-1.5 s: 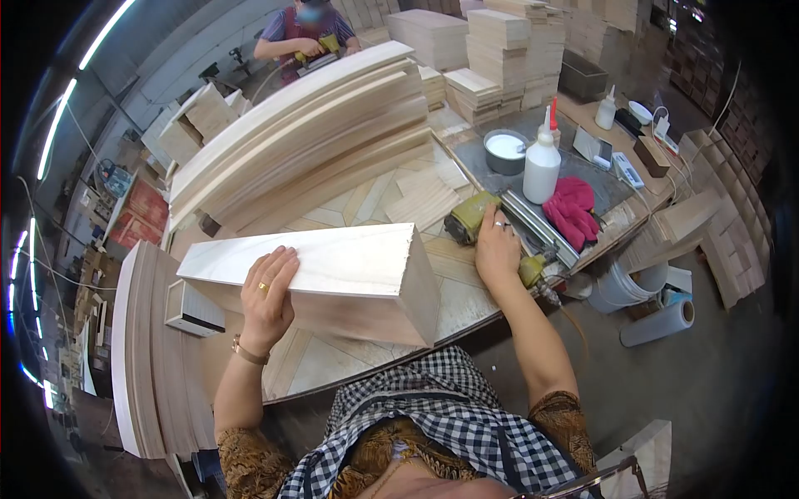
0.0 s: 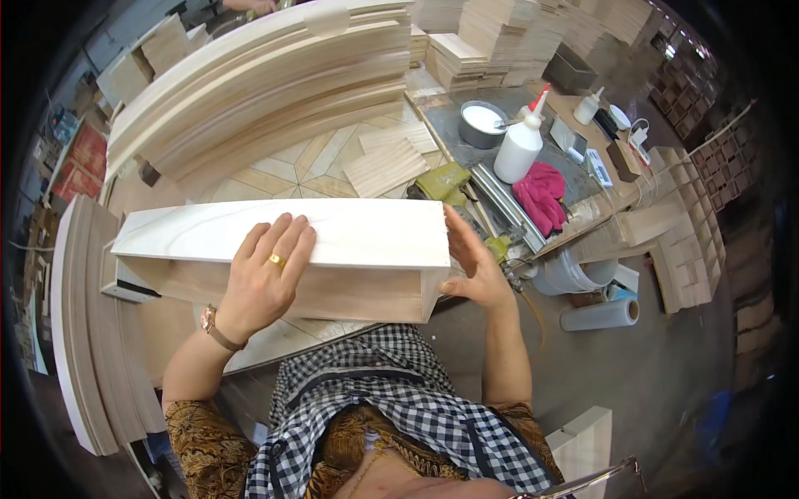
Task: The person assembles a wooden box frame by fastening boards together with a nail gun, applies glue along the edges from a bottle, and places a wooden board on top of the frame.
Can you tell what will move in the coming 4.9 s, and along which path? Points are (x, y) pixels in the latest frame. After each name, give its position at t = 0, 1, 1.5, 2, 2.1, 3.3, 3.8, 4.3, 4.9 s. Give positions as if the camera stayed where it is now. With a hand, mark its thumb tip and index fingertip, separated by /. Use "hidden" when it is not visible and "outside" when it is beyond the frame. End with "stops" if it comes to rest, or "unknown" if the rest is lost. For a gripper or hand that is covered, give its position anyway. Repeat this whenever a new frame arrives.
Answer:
long wooden box frame: (287, 258) (283, 267) (285, 271) (274, 298) (273, 295) (296, 282) (300, 275) (287, 277) (299, 269)
left hand: (289, 254)/(307, 231) (264, 257)/(275, 234) (246, 226)/(249, 216) (247, 265)/(236, 263) (250, 259)/(240, 258) (419, 396)/(421, 406) (397, 335)/(409, 287) (333, 302)/(332, 299) (338, 313)/(334, 309)
right hand: (444, 296)/(447, 208) (516, 258)/(496, 287) (455, 256)/(453, 248) (422, 240)/(423, 242) (418, 236)/(419, 239) (453, 234)/(440, 239) (446, 242)/(441, 246) (456, 240)/(440, 245) (439, 274)/(445, 255)

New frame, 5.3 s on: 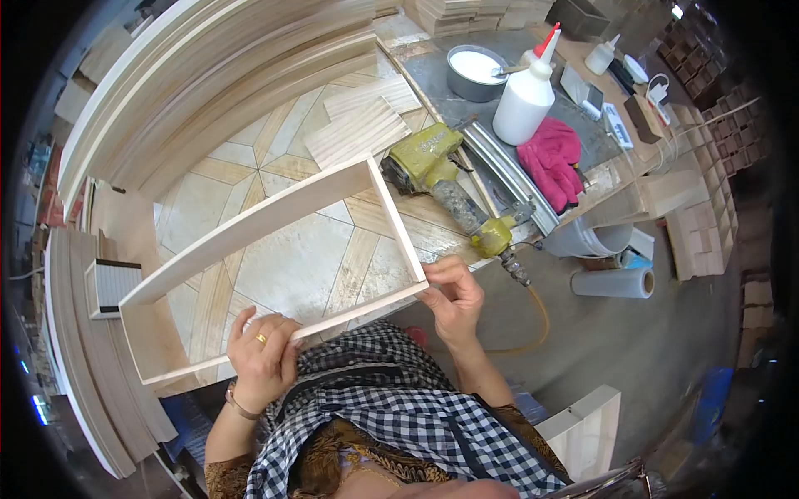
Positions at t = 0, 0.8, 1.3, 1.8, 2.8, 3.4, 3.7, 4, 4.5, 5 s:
long wooden box frame: (275, 268) (318, 256) (301, 259) (281, 278) (244, 274) (201, 315) (186, 280) (185, 270) (195, 265) (178, 284)
yellow-green nail gun: (454, 190) (454, 190) (454, 190) (454, 190) (454, 190) (454, 190) (454, 190) (454, 190) (457, 184) (534, 162)
left hand: (294, 334)/(293, 327) (294, 346)/(294, 336) (289, 345)/(292, 335) (249, 360)/(239, 342) (208, 340)/(203, 329) (161, 286)/(162, 288) (199, 268)/(203, 223) (312, 259)/(334, 205) (315, 259)/(338, 207) (306, 263)/(327, 206)
right hand: (414, 291)/(427, 279) (415, 305)/(428, 280) (414, 305)/(425, 285) (412, 296)/(419, 286) (407, 287)/(416, 284) (380, 284)/(389, 288) (370, 224)/(378, 240) (396, 199)/(394, 208) (435, 195)/(459, 145) (516, 194)/(520, 146)

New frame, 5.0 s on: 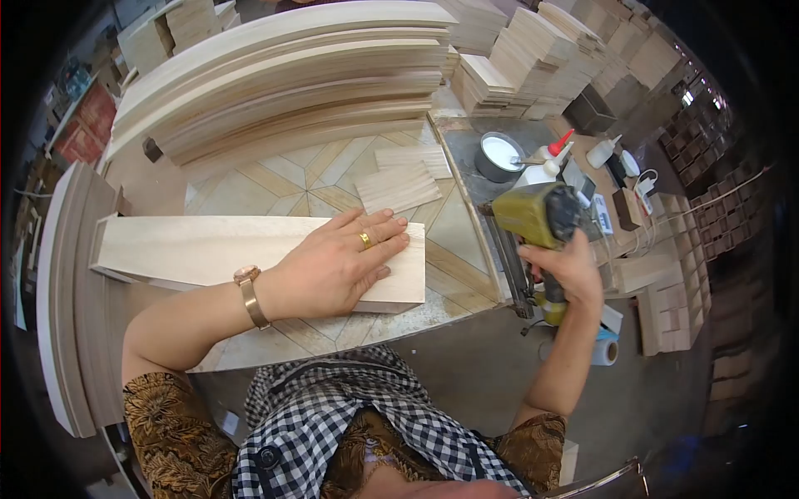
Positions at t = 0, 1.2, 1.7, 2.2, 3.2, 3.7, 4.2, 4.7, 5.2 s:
long wooden box frame: (260, 259) (255, 256) (255, 258) (248, 265) (296, 264) (290, 261) (269, 297) (316, 324) (314, 311)
yellow-green nail gun: (537, 237) (519, 222) (499, 208) (544, 230) (476, 243) stops
left hand: (381, 272)/(407, 237) (380, 271)/(398, 234) (380, 272)/(400, 235) (384, 282)/(401, 237) (331, 213)/(347, 202) (327, 222)/(333, 211) (338, 327)/(331, 301) (320, 386)/(305, 369) (315, 368)/(303, 361)
right hand: (522, 256)/(530, 225) (531, 269)/(518, 203) (515, 250)/(496, 196) (527, 254)/(537, 212) (459, 249)/(453, 233) (444, 246)/(440, 225) (436, 240)/(412, 247) (433, 330)/(420, 315) (435, 329)/(416, 316)

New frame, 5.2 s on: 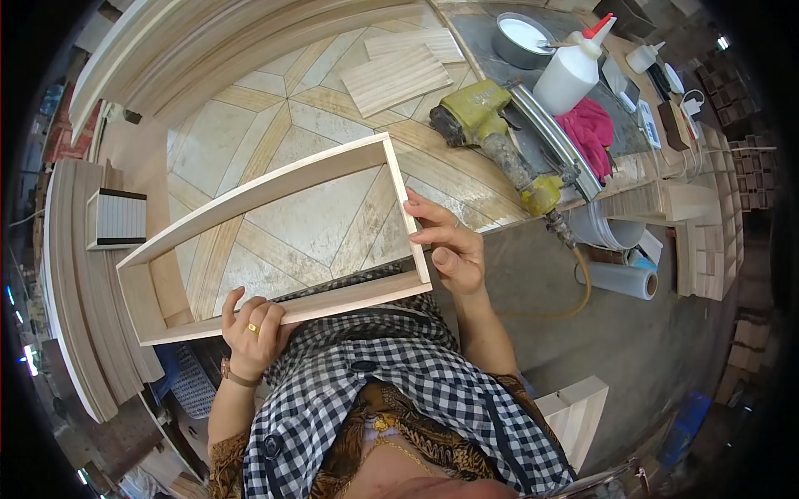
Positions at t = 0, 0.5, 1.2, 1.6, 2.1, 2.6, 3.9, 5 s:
long wooden box frame: (277, 246) (273, 236) (236, 224) (236, 229) (260, 218) (206, 276) (178, 284) (180, 284)
large white glue bottle: (567, 79) (567, 79) (567, 79) (567, 79) (576, 73) (572, 58) (80, 279) (82, 269)
left hand: (297, 314)/(279, 309) (294, 310)/(274, 303) (289, 284)/(268, 271) (241, 293)/(220, 274) (244, 295)/(233, 289) (264, 316)/(247, 305) (213, 313)/(193, 318) (212, 314)/(195, 317)
right hand: (439, 260)/(413, 242) (417, 297)/(405, 235) (434, 259)/(426, 217) (582, 87)/(529, 74) (595, 100)/(568, 62) (586, 63)/(575, 45) (71, 286)/(79, 258) (73, 276)/(81, 247)

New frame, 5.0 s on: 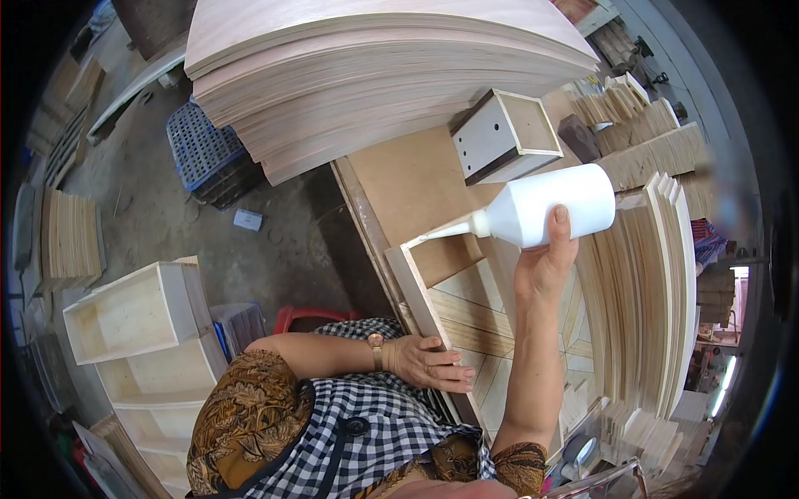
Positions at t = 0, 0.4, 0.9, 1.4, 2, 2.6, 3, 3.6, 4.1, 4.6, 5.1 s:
long wooden box frame: (481, 339) (483, 338) (480, 340) (483, 335) (481, 336) (484, 339) (486, 341) (495, 342) (496, 352) (498, 362) (500, 375)
large white glue bottle: (549, 206) (564, 205) (583, 202) (602, 204) (612, 215) (624, 255) (632, 292) (636, 338) (635, 378) (631, 408) (625, 432)
left hand: (451, 373)/(469, 386) (453, 374)/(467, 387) (452, 377)/(466, 388) (449, 379)/(465, 390) (448, 381)/(463, 390) (449, 383)/(465, 387) (448, 384)/(464, 386) (444, 382)/(465, 386) (440, 378)/(462, 382) (439, 378)/(459, 377) (439, 375)/(458, 375)
right hand: (563, 210)/(560, 190) (575, 207)/(573, 191) (593, 201)/(589, 189) (609, 201)/(605, 193) (616, 214)/(615, 206) (624, 253)/(627, 244) (630, 289)/(632, 279) (634, 334)/(634, 323) (632, 373)/(632, 362) (627, 403)/(628, 394) (620, 428)/(621, 419)

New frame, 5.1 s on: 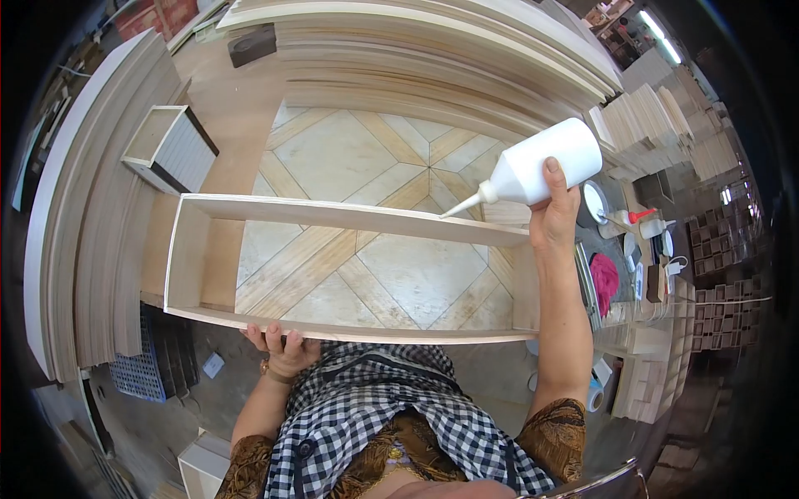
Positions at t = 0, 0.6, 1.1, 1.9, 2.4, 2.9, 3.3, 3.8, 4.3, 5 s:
long wooden box frame: (356, 274) (375, 276) (384, 279) (390, 275) (393, 276) stops
large white glue bottle: (546, 162) (581, 190) (601, 208) (621, 231) (625, 243) (629, 263) (630, 283) (631, 307) (626, 316) (602, 302)
right hand: (551, 162)/(550, 148) (589, 189)/(587, 178) (609, 208)/(608, 197) (629, 230)/(628, 221) (634, 246)/(632, 234) (636, 268)/(635, 255) (637, 290)/(638, 274) (638, 315)/(638, 296) (635, 326)/(635, 308) (611, 313)/(610, 288)

